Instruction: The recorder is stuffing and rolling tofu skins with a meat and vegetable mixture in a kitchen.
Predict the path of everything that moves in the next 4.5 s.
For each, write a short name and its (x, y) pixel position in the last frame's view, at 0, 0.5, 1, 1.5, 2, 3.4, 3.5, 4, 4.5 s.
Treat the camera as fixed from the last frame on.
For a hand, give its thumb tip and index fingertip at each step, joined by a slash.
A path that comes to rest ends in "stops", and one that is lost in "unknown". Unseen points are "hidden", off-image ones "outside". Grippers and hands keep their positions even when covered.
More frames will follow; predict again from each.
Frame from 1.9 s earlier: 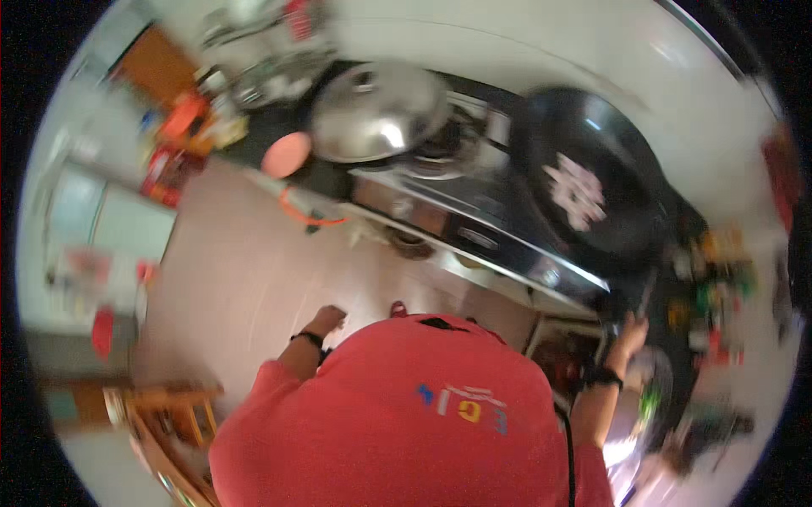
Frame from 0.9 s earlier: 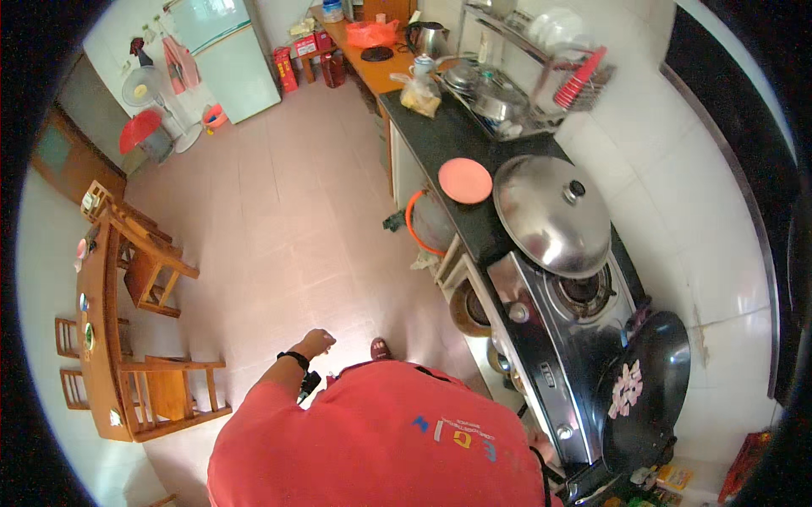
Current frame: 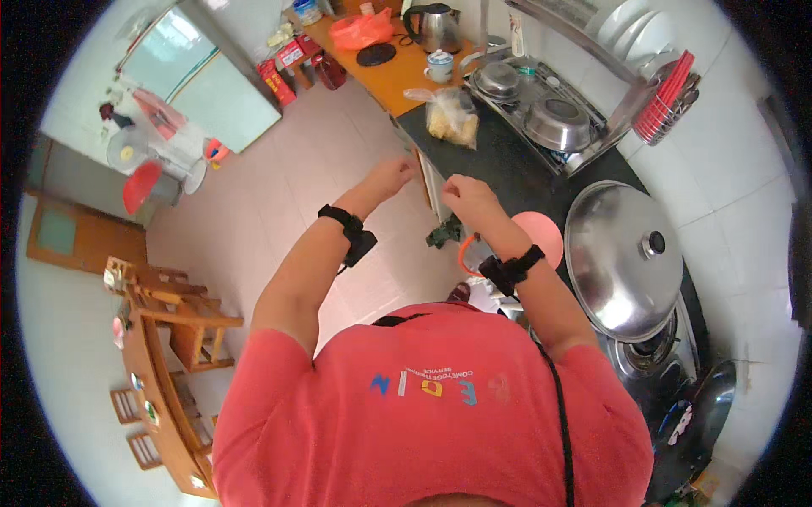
clear plastic bag: (449, 115) (455, 124) (463, 121) (441, 125) (479, 112) (464, 127) (460, 128) (447, 119) (472, 133)
bunch of yellow tofu skins: (450, 124) (453, 131) (464, 134) (454, 144) (466, 124) (465, 139) (465, 143) (462, 145) hidden
left hand: (412, 172)/(412, 164) (437, 103)/(447, 102) (451, 94)/(453, 94) (430, 107)/(449, 89) (447, 65)/(456, 67) (425, 127)/(433, 132) (426, 129)/(434, 133) (443, 110)/(455, 108) (456, 130)/(465, 130)
right hand: (446, 195)/(449, 192) (444, 144)/(455, 134) (469, 122)/(479, 127) (455, 125)/(471, 109) (530, 128)/(527, 128) (457, 151)/(465, 140) (448, 143)/(456, 127) (447, 131)/(450, 120) (483, 136)/(492, 141)

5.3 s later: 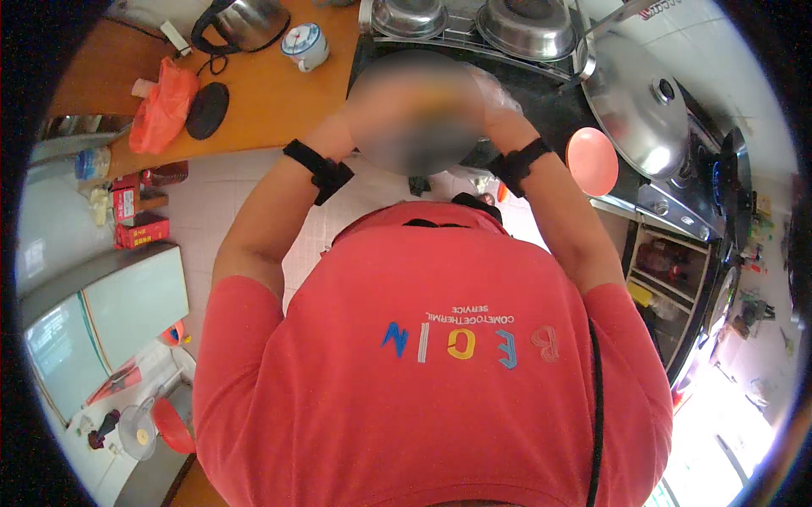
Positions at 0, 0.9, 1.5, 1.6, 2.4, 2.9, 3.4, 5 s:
clear plastic bag: (492, 101) (448, 96) (448, 96) (448, 96) (448, 96) (448, 96) (448, 96) hidden
bunch of yellow tofu skins: hidden (410, 58) (455, 67) (467, 67) (502, 51) (626, 276) (689, 339) (714, 364)
left hand: (408, 109)/(417, 90) (410, 49)/(422, 50) (434, 78)/(443, 71) (437, 95)/(442, 80) (489, 90)/(497, 25) (629, 292)/(613, 219) (674, 359)/(701, 319) (714, 365)/(713, 363)
right hand: (455, 98)/(454, 87) (448, 122)/(430, 110) (488, 74)/(503, 49) (497, 68)/(511, 51) (535, 114)/(543, 46) (604, 271)/(612, 216) (680, 354)/(709, 328) (720, 377)/(716, 369)

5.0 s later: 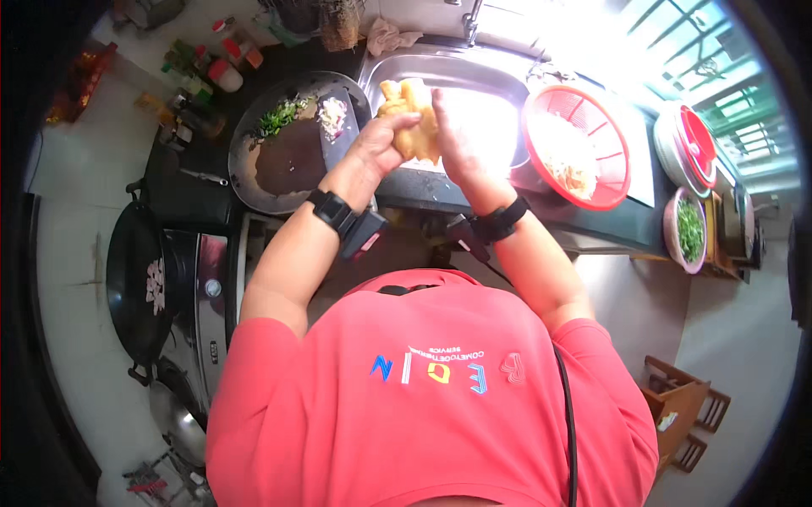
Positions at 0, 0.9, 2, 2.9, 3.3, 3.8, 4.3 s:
bunch of yellow tofu skins: (411, 119) (418, 86) (420, 95) (417, 91) (449, 84) (442, 76) (444, 61)
red colander of bean sprouts: (575, 147) (580, 130) (590, 126) stops
left hand: (418, 116)/(426, 101) (428, 87)/(426, 85) (431, 92)/(427, 88) (427, 89)/(419, 83) (457, 65)/(455, 67) (425, 51)/(452, 60) (436, 55)/(457, 64)
right hand: (432, 98)/(435, 93) (555, 159)/(523, 149) (520, 119)/(512, 121) (463, 61)/(471, 30) (467, 66)/(463, 71) (447, 58)/(451, 57) (448, 54)/(452, 52)

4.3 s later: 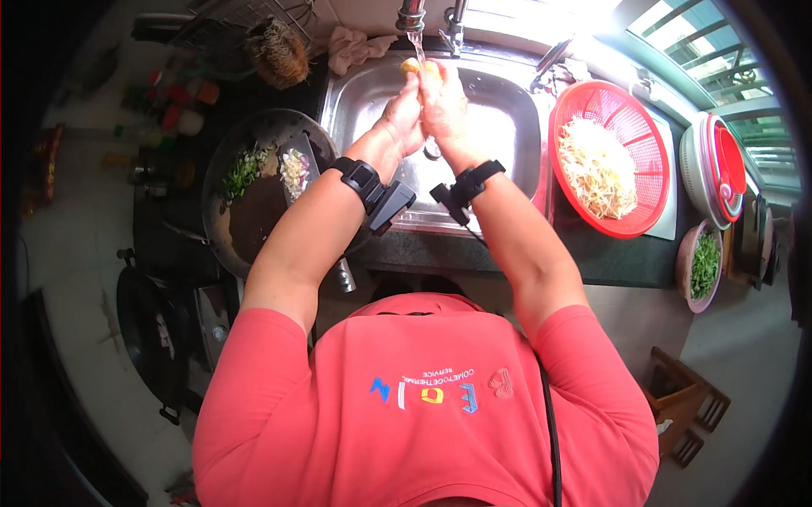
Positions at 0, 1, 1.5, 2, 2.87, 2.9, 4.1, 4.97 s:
bunch of yellow tofu skins: (420, 79) (409, 99) (407, 95) (414, 133) (424, 101) (421, 101) (392, 115) (394, 126)
left hand: (408, 71)/(438, 77) (421, 91)/(429, 97) (411, 85)/(423, 94) (410, 86)/(421, 118) (424, 66)/(439, 86) (422, 65)/(439, 83) (402, 94)/(409, 103) (431, 104)/(445, 112)
right hand: (422, 73)/(430, 65) (432, 89)/(415, 88) (423, 89)/(419, 87) (421, 83)/(408, 90) (439, 63)/(426, 63) (437, 63)/(425, 62) (428, 112)/(429, 111) (436, 99)/(430, 103)

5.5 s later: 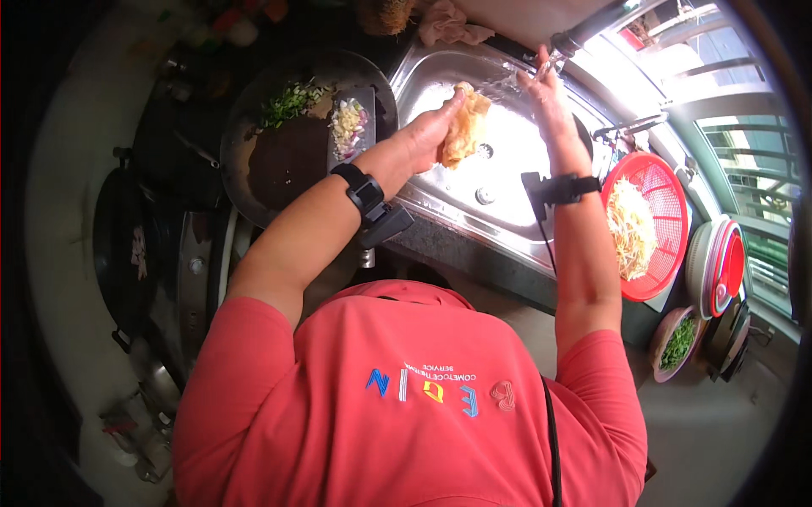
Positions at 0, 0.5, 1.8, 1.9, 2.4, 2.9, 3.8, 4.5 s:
bunch of yellow tofu skins: (464, 124) (462, 129) (495, 140) (501, 145) (491, 108) (321, 130) (277, 157) (267, 165)
left hand: (461, 92)/(481, 114) (481, 134)/(482, 124) (516, 113)/(512, 115) (520, 113)/(514, 121) (506, 86)/(507, 113) (326, 102)/(336, 117) (283, 177)/(271, 169) (258, 172)/(267, 161)
right hand: (523, 73)/(536, 54) (503, 143)/(508, 131) (516, 105)/(500, 109) (518, 108)/(503, 111) (544, 114)/(523, 108) (499, 176)/(499, 168) (457, 173)/(454, 169) (389, 167)/(384, 159)

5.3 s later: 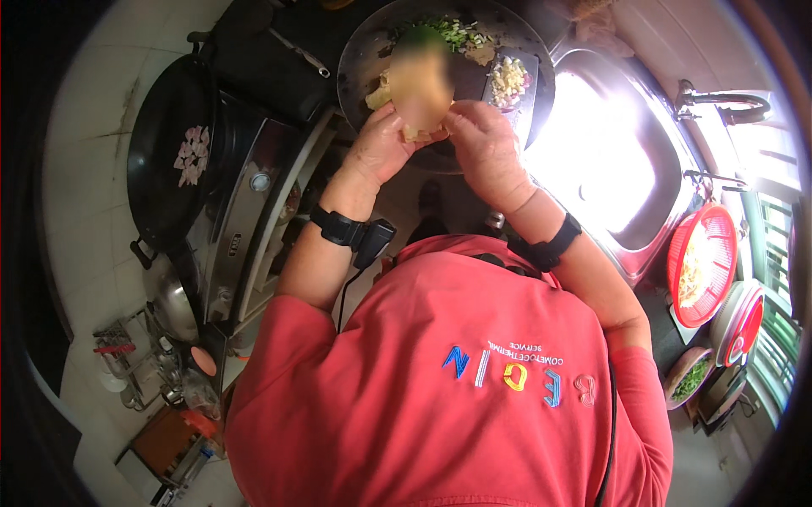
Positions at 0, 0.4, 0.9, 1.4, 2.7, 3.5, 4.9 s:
bunch of yellow tofu skins: (414, 96) (427, 98) (435, 99) (447, 120) (448, 98) (453, 102) (439, 84)
left hand: (410, 97)/(430, 89) (420, 99)/(441, 89) (421, 109)/(428, 96) (444, 101)/(448, 85) (402, 62)/(418, 63) (439, 89)/(441, 74) (433, 68)/(424, 48)
right hand: (455, 141)/(440, 118) (470, 108)/(473, 99) (495, 98)/(485, 93) (476, 100)/(467, 88) (497, 116)/(492, 107) (522, 85)/(514, 90) (543, 86)/(520, 92)

